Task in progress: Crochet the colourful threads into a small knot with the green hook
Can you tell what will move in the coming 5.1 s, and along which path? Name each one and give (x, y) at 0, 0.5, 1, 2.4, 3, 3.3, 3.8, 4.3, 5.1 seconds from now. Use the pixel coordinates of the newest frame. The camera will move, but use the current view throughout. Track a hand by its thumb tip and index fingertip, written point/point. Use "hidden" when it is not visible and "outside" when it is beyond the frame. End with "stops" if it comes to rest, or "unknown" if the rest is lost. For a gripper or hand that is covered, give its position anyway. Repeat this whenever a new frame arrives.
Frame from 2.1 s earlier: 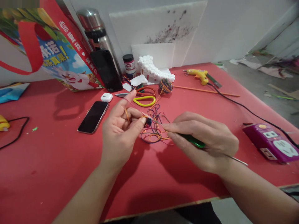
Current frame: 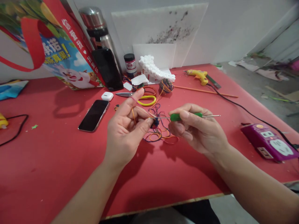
green crochet hook: (186, 116) (195, 124) (196, 125) (197, 131) (181, 130) (182, 123) (200, 123) (198, 146) (209, 131)
small crocheted knot with colourful threads: (156, 123) (153, 120) (155, 117) (159, 128) (163, 126) (161, 132) (159, 130) (162, 135) (182, 139)
left hand: (155, 117)/(147, 93) (154, 114)/(140, 87) (153, 112)/(137, 87) (160, 123)/(146, 91) (167, 123)/(143, 92) (165, 126)/(155, 96) (163, 125)/(143, 87) (171, 130)/(139, 85) (166, 125)/(158, 97)
right hand: (178, 112)/(175, 116) (176, 120)/(173, 120) (177, 121)/(172, 118) (173, 133)/(170, 134) (166, 126)/(164, 115) (184, 110)/(178, 124) (185, 117)/(180, 124) (169, 141)/(155, 130) (179, 133)/(169, 137)

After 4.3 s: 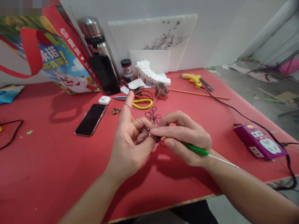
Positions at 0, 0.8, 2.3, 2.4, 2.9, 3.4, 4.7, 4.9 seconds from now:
green crochet hook: (190, 147) (199, 133) (187, 143) (185, 142) (182, 128) (188, 122) (184, 135) (186, 146)
small crocheted knot with colourful threads: (157, 138) (176, 141) (162, 136) (161, 134) (159, 133) (159, 138) (158, 134) (158, 132)
left hand: (166, 132)/(135, 90) (161, 128)/(153, 101) (172, 134)/(153, 101) (172, 135)/(152, 100) (168, 137)/(153, 102) (169, 142)/(161, 107) (167, 141)/(151, 100) (167, 141)/(150, 99)
right hand: (163, 143)/(150, 133) (173, 135)/(163, 140) (165, 133)/(167, 132) (162, 135)/(162, 136) (166, 128)/(165, 122) (178, 119)/(170, 127) (162, 138)/(153, 132) (161, 140)/(154, 141)

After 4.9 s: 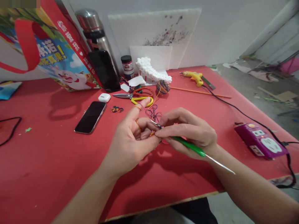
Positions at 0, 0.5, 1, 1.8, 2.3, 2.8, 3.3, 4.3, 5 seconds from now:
green crochet hook: (188, 144) (188, 131) (195, 133) (194, 130) (192, 131) (191, 133) (197, 129) (193, 121) (196, 119)
small crocheted knot with colourful threads: (159, 131) (160, 123) (160, 125) (161, 131) (164, 129) (162, 128) (162, 129) (163, 132) (159, 131)
left hand: (169, 139)/(151, 97) (165, 125)/(150, 101) (164, 124)/(147, 102) (165, 127)/(150, 104) (168, 127)/(150, 103) (165, 126)/(148, 101) (166, 129)/(150, 102) (167, 132)/(155, 106) (156, 125)/(150, 104)
right hand: (163, 138)/(155, 139) (166, 125)/(169, 126) (173, 122)/(165, 122) (168, 126)/(163, 119) (165, 128)/(162, 120) (170, 128)/(159, 122) (176, 125)/(161, 125) (183, 119)/(173, 123) (184, 118)/(176, 121)

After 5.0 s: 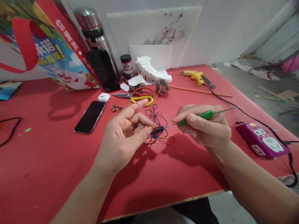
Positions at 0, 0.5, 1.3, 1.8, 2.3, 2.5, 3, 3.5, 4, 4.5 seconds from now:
green crochet hook: (197, 118) (197, 117) (196, 117) (194, 122) (193, 122) (193, 125) (190, 134) (191, 131) (190, 131) (188, 137)
small crocheted knot with colourful threads: (158, 131) (159, 129) (159, 129) (155, 125) (155, 125) (154, 124) (151, 122) stops
left hand: (156, 125)/(150, 103) (159, 126)/(148, 100) (160, 125)/(149, 100) (154, 119)/(146, 101) (156, 122)/(145, 103) (156, 121)/(145, 104) (153, 117)/(140, 103) (151, 119)/(139, 103) stops
right hand: (184, 117)/(176, 120) (183, 115)/(175, 118) (182, 115)/(176, 118) (177, 120)/(169, 122) (176, 120)/(169, 121) (175, 121)/(167, 124) (169, 131)/(157, 129) (170, 128)/(161, 126) (169, 128)/(159, 127) (168, 130)/(157, 132)

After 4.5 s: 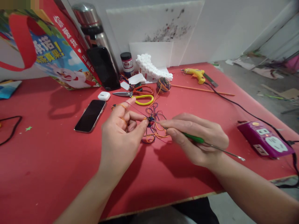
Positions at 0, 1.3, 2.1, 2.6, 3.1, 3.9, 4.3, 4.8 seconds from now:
green crochet hook: (189, 136) (174, 130) (168, 140) (165, 143) (165, 144) (172, 138) (178, 135) (180, 122)
left hand: (150, 118)/(138, 102) (151, 119)/(140, 105) (152, 117)/(141, 105) (146, 115)/(141, 96) (145, 117)/(140, 91) (140, 118)/(140, 83) (141, 118)/(149, 89) (145, 118)/(151, 97)
right hand: (168, 130)/(158, 131) (158, 123)/(152, 121) (155, 131)/(144, 122) (154, 135)/(147, 127) (155, 131)/(149, 126) (160, 132)/(151, 127) (161, 129)/(153, 128) (164, 120)/(158, 120)

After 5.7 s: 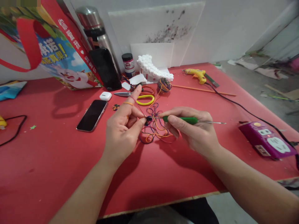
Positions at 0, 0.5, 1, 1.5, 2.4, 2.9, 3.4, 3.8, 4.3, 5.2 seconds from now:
green crochet hook: (181, 120) (181, 124) (183, 118) (183, 116) (181, 119) (189, 130) (183, 124) (185, 120) (180, 122) (180, 127)
small crocheted knot with colourful threads: (149, 120) (147, 123) (149, 126) (151, 125) (156, 129) (156, 131) (155, 122) (155, 118) (156, 120) (154, 121)
left hand: (146, 118)/(151, 104) (144, 121)/(145, 127) (151, 123)/(152, 113) (156, 122)/(151, 96) (155, 124)/(156, 100) (162, 124)/(157, 100) (162, 124)/(154, 99) (162, 121)/(153, 98) (163, 123)/(153, 102) (161, 119)/(152, 97)
right hand: (166, 118)/(160, 118) (163, 122)/(159, 123) (167, 118)/(166, 120) (172, 116)/(166, 116) (174, 120)/(166, 118) (170, 135)/(161, 128) (172, 123)/(163, 118) (174, 117)/(167, 114) (169, 119)/(162, 117) (169, 125)/(161, 121)

